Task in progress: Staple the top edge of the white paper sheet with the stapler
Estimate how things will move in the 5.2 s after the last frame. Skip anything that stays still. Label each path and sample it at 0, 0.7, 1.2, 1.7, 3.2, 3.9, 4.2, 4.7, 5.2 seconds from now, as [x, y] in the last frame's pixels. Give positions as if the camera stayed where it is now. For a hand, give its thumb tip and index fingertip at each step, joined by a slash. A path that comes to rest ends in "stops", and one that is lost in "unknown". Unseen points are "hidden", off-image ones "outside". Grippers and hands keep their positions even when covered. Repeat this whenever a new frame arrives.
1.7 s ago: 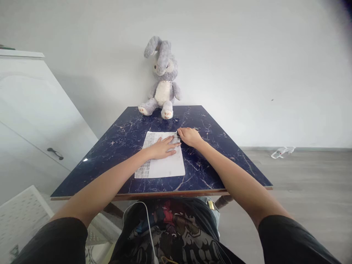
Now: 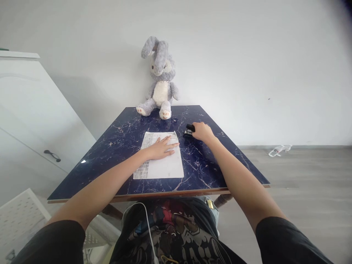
white paper sheet: [159, 161] [159, 161] [189, 154] [190, 154] [135, 156] [134, 157] [136, 157] [159, 158] [163, 157]
black stapler: [190, 131] [167, 147] [195, 144] [196, 144] [196, 144] [146, 144] [149, 144] [175, 145] [172, 142]
left hand: [175, 152]/[179, 145] [153, 135]/[157, 135] [171, 147]/[174, 141] [171, 148]/[175, 141] [131, 137]/[128, 132] [132, 131]/[131, 133] [135, 131]/[135, 134] [148, 134]/[147, 137] [150, 134]/[150, 134]
right hand: [193, 133]/[193, 129] [168, 150]/[167, 145] [194, 147]/[192, 143] [188, 136]/[188, 130] unknown

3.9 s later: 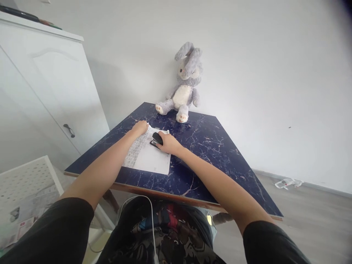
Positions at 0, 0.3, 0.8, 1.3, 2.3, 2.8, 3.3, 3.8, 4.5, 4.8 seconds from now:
white paper sheet: [150, 151] [151, 152] [174, 158] stops
black stapler: [157, 141] [160, 142] [185, 149] [183, 145] [179, 146] [180, 146] [180, 146] [178, 146] [179, 133] [178, 135]
left hand: [148, 125]/[147, 127] [152, 126]/[150, 129] [163, 132]/[161, 134] [165, 133]/[165, 133] [170, 134]/[173, 136] [177, 143]/[179, 140] [175, 129]/[178, 132] [169, 122]/[176, 130] [173, 126]/[175, 130] [174, 131]/[174, 133]
right hand: [156, 144]/[157, 138] [161, 145]/[161, 139] [182, 151]/[185, 149] [183, 148]/[183, 141] [184, 150]/[186, 147] [197, 149]/[187, 144] [194, 149]/[185, 144] [187, 151]/[184, 148] [194, 138]/[187, 130] [193, 139]/[184, 132]

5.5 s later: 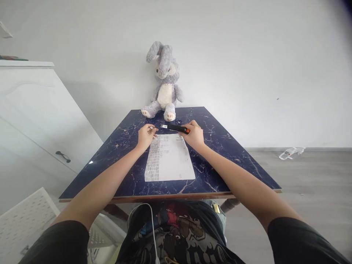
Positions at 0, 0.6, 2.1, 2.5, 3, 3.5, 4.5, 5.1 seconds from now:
black stapler: [177, 128] [169, 144] [168, 145] [173, 138] stops
strip of metal staples: [152, 128] hidden hidden [155, 130] [158, 135] [158, 136] [158, 139] [157, 139]
left hand: [157, 128]/[156, 128] [167, 136]/[166, 135] [152, 130]/[155, 132] [157, 126]/[159, 128] [163, 133]/[163, 134] [168, 141]/[168, 141] [163, 142]/[163, 141] [162, 142]/[162, 141]
right hand: [181, 132]/[181, 128] [170, 142]/[172, 136] [170, 141]/[166, 135] [175, 141]/[168, 134] stops

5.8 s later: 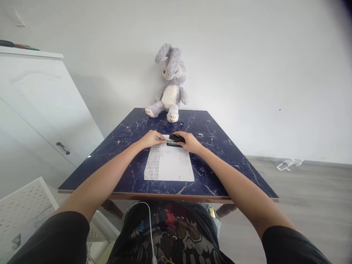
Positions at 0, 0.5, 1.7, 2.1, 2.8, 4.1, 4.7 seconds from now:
black stapler: [176, 140] [176, 140] [176, 143] [176, 145] [176, 144] [190, 140] [185, 140]
left hand: [166, 143]/[166, 141] [163, 143]/[166, 141] [167, 145]/[170, 139] [168, 143]/[176, 140] [169, 141]/[175, 139] [176, 153]/[184, 147] [178, 155]/[185, 148]
right hand: [179, 143]/[173, 135] [179, 143]/[173, 135] [176, 146]/[173, 139] [175, 145]/[173, 139] [174, 145]/[173, 139] [188, 142]/[184, 135] [183, 130]/[185, 138]

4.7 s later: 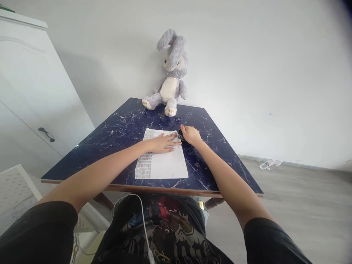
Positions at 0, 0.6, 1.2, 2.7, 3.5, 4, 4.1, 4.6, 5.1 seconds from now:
white paper sheet: [161, 157] [161, 157] [161, 157] [196, 158] [170, 158] [130, 152] [130, 152] [135, 152] [165, 154]
black stapler: [182, 135] [180, 135] [187, 134] [201, 141] [143, 136] [143, 136] [143, 136] [148, 136] [175, 138]
left hand: [174, 150]/[182, 144] [174, 150]/[181, 145] [174, 150]/[181, 144] [172, 146]/[177, 143] [164, 145]/[162, 146] [130, 120]/[125, 125] [131, 123]/[124, 127] [134, 125]/[130, 126] [160, 131]/[160, 133]
right hand: [181, 125]/[181, 133] [178, 131]/[181, 135] [187, 139]/[189, 135] [198, 143]/[199, 141] [175, 133]/[173, 126] [139, 128]/[135, 124] [139, 125]/[137, 121] [150, 143]/[151, 139] [177, 143]/[177, 139]

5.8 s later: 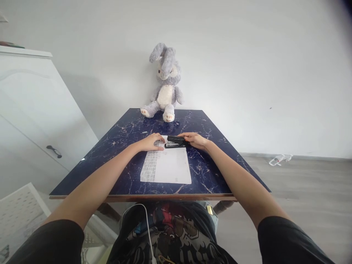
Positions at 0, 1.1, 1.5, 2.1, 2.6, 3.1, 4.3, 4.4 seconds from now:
black stapler: [176, 142] [174, 139] [170, 136] [167, 140] [167, 140] [167, 140] [171, 142] [171, 142]
left hand: [164, 150]/[165, 144] [162, 133]/[162, 132] [161, 132]/[161, 135] [162, 135]/[162, 136] [162, 135]/[161, 136] [162, 136]/[161, 136] [161, 131]/[157, 121] [164, 135]/[161, 123]
right hand: [183, 138]/[177, 138] [177, 142]/[176, 138] [178, 138]/[172, 136] [174, 141]/[169, 139] [174, 143]/[167, 140] [174, 143]/[167, 140] [171, 144]/[172, 137] [171, 142]/[171, 132]

